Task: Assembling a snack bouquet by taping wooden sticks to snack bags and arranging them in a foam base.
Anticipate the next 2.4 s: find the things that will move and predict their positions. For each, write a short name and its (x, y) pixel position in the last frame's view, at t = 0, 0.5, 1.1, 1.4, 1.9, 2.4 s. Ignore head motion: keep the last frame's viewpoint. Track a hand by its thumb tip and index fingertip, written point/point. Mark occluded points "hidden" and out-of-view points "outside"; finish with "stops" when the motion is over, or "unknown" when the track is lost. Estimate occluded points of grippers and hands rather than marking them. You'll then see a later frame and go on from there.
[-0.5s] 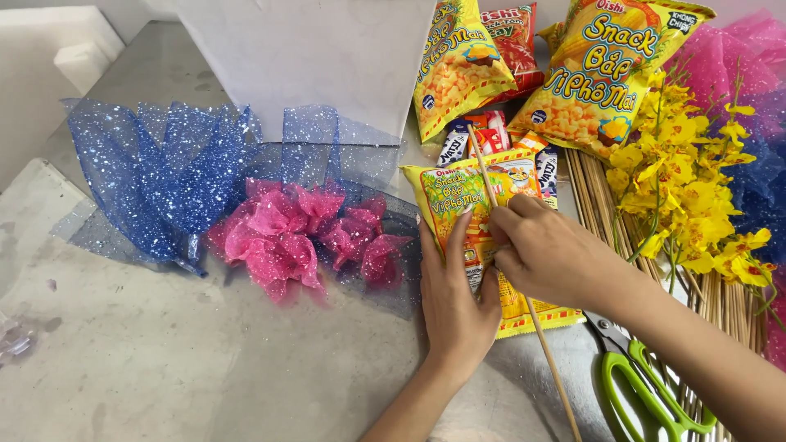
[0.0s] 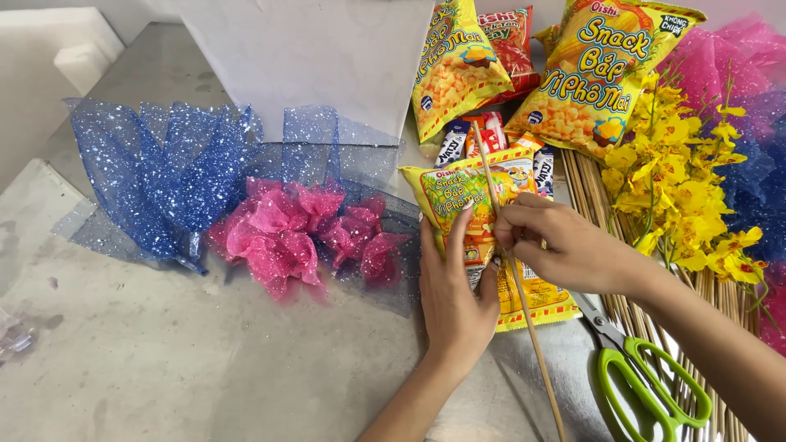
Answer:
right hand: (515, 245)/(500, 251) (523, 244)/(503, 246) (510, 255)/(497, 254) (508, 254)/(497, 256) (517, 254)/(501, 260) (523, 258)/(506, 262)

